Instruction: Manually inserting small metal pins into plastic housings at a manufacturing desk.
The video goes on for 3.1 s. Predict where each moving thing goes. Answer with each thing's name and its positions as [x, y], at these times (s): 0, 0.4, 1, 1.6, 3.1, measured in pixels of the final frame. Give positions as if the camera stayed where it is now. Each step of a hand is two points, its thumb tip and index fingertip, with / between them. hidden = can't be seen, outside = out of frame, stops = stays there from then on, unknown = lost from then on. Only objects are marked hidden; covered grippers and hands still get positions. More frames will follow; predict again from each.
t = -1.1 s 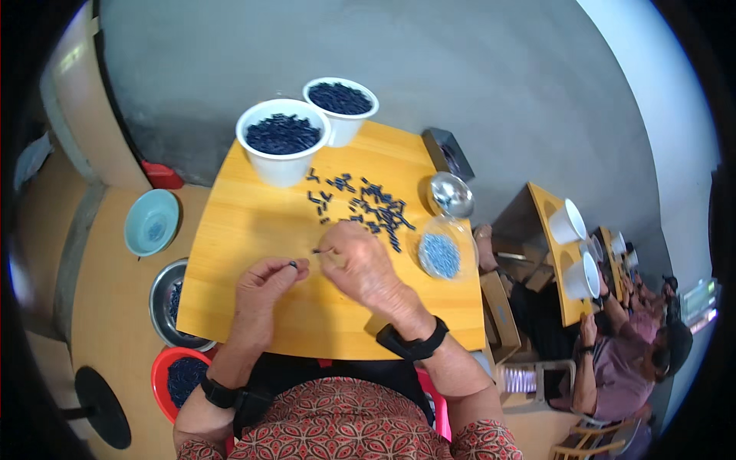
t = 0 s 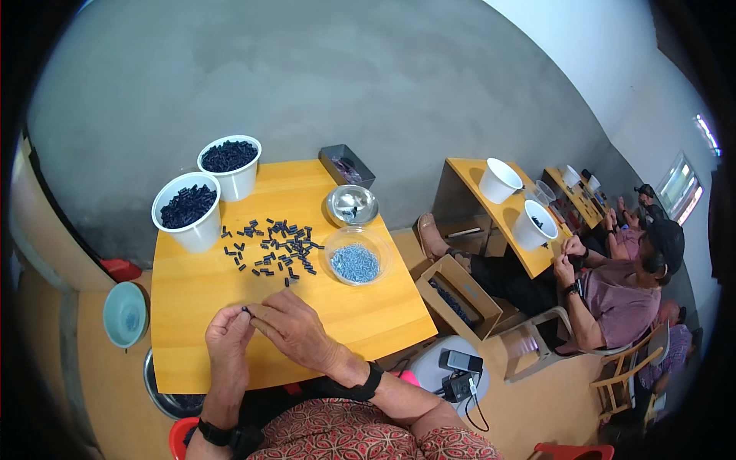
small dark plastic housing: [245, 308] [249, 312] [274, 321] [277, 325] [270, 328]
left hand: [242, 315]/[246, 308] [248, 317]/[248, 311] [269, 332]/[271, 321] stops
right hand: [260, 321]/[254, 306] [262, 328]/[260, 318] [284, 320]/[282, 308] [284, 325]/[288, 316] [283, 327]/[279, 324]

